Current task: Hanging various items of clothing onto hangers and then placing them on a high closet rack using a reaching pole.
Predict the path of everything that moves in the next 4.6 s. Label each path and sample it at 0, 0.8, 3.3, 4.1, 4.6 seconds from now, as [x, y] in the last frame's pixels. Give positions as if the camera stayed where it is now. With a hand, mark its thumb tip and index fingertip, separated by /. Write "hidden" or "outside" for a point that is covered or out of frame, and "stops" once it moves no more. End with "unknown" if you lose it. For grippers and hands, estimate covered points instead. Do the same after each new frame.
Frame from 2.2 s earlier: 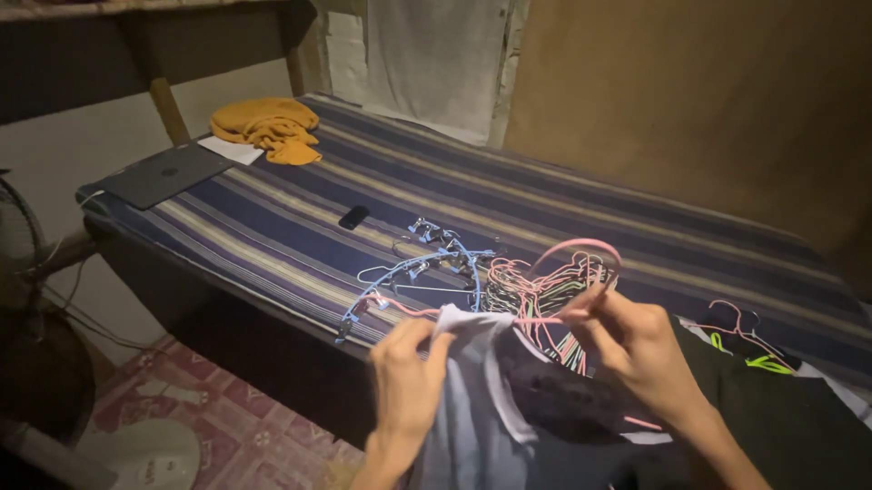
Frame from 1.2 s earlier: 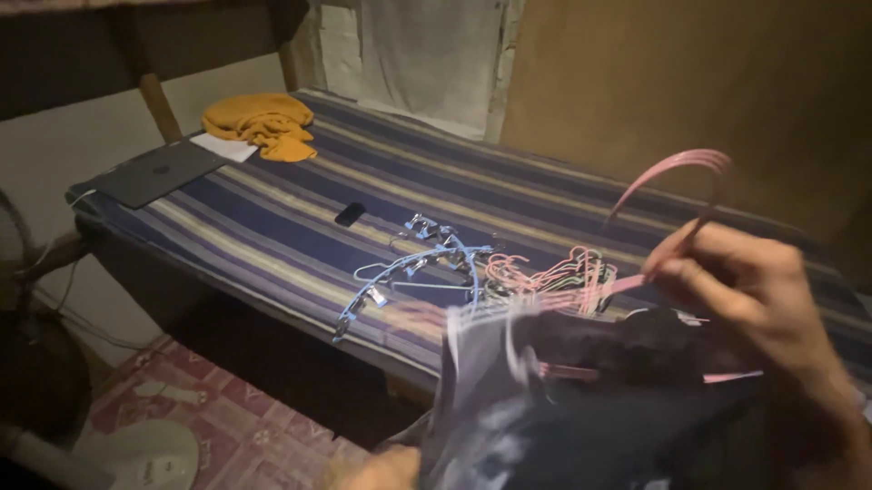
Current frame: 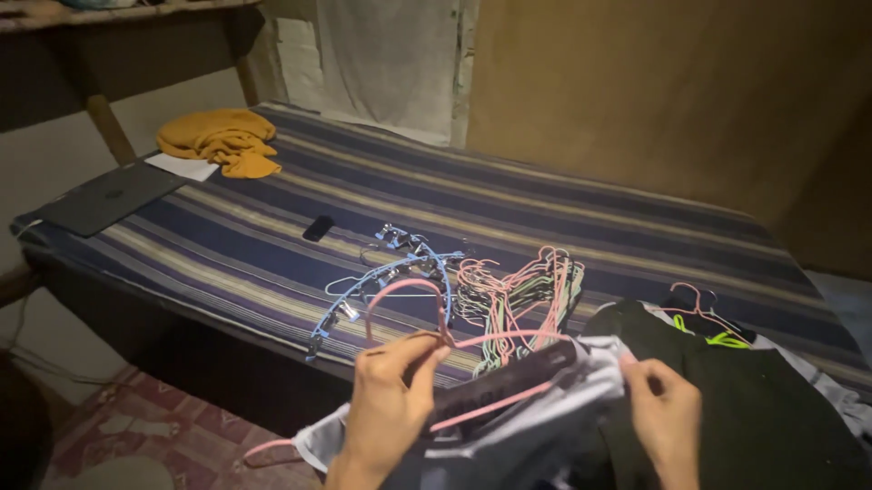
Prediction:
white sleeveless shirt: [511, 436] [520, 436] [796, 441] [704, 407] hidden
pink plastic hanger: [447, 347] [543, 317] outside [712, 317] [712, 317]
left hand: [442, 352]/[443, 342] [508, 324]/[520, 313] unknown
right hand: [625, 361]/[627, 377] [577, 306]/[581, 294] outside [785, 486]/[818, 473] outside

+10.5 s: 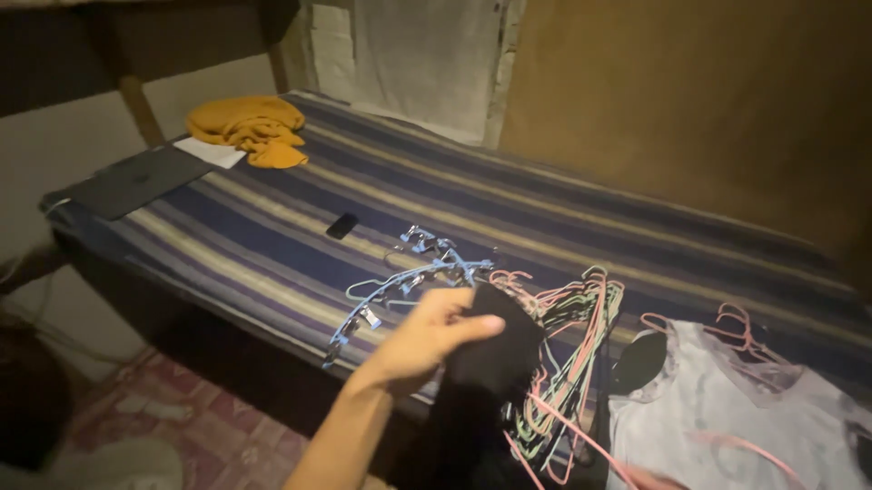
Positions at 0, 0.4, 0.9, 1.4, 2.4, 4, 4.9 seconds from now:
black sleeveless top: [484, 388] [468, 338] [493, 368] [517, 442] [577, 461] [781, 414] [744, 443]
pink plastic hanger: [606, 456] [550, 333] [518, 265] [494, 309] [511, 355] outside [747, 346]
left hand: [488, 320]/[502, 312] [469, 411]/[463, 403] outside [388, 344]/[379, 332] [499, 365]/[501, 361] [605, 439]/[603, 418] outside/[709, 454]
right hand: [601, 451]/[576, 446] [576, 350]/[550, 331] [531, 237]/[515, 239] [510, 325]/[493, 323] [744, 400]/[717, 385] outside outside

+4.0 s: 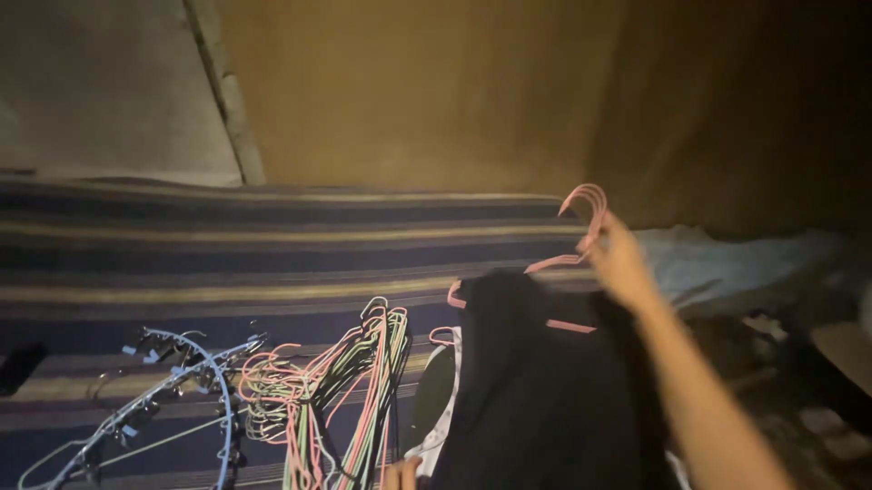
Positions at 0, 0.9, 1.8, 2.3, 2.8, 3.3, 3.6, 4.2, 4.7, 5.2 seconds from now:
black sleeveless top: [545, 395] [527, 432] [538, 437] stops
pink plastic hanger: [579, 259] [513, 321] stops
left hand: [432, 471]/[424, 451] outside/[508, 457] outside outside outside outside outside outside outside outside
right hand: [585, 248]/[596, 229] outside outside outside outside outside outside outside outside [343, 454]/[357, 451]

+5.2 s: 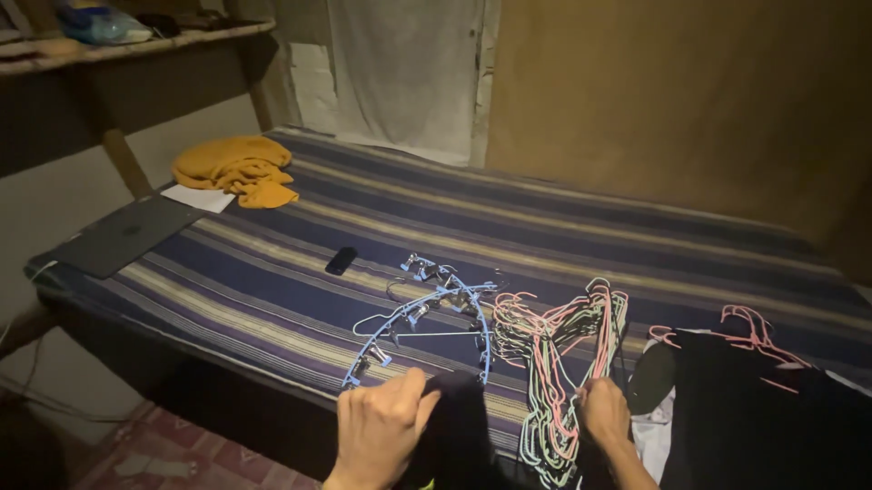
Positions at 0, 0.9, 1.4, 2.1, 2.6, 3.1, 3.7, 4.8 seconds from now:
black polo shirt with neon tag: [450, 436] [408, 443] [421, 426] [481, 403] [473, 382] [469, 445] [512, 471] [535, 487]
black hanger: [613, 374] hidden hidden [560, 289] [583, 257] [621, 285] [670, 322] [611, 338]
left hand: [437, 393]/[414, 394] [399, 340]/[373, 349] [442, 330]/[421, 335] [443, 466]/[450, 428] [495, 478]/[485, 477] [463, 419]/[458, 424] [346, 351]/[335, 357] [516, 374]/[508, 320]

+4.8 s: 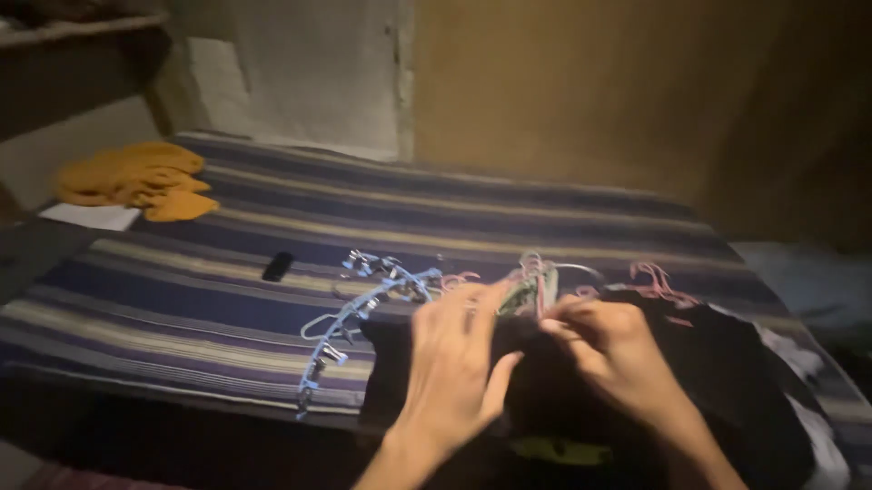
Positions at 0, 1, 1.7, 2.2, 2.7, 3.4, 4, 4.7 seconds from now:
black polo shirt with neon tag: [538, 408] [828, 379] [778, 376] [811, 452] stops
black hanger: [565, 306] outside hidden hidden hidden hidden hidden hidden
left hand: [487, 346]/[476, 296] [636, 395]/[619, 376] [673, 430]/[667, 389] outside/[705, 473] [734, 453]/[761, 423] outside outside outside
right hand: [555, 332]/[552, 319] outside [707, 400]/[733, 369] outside outside outside outside outside

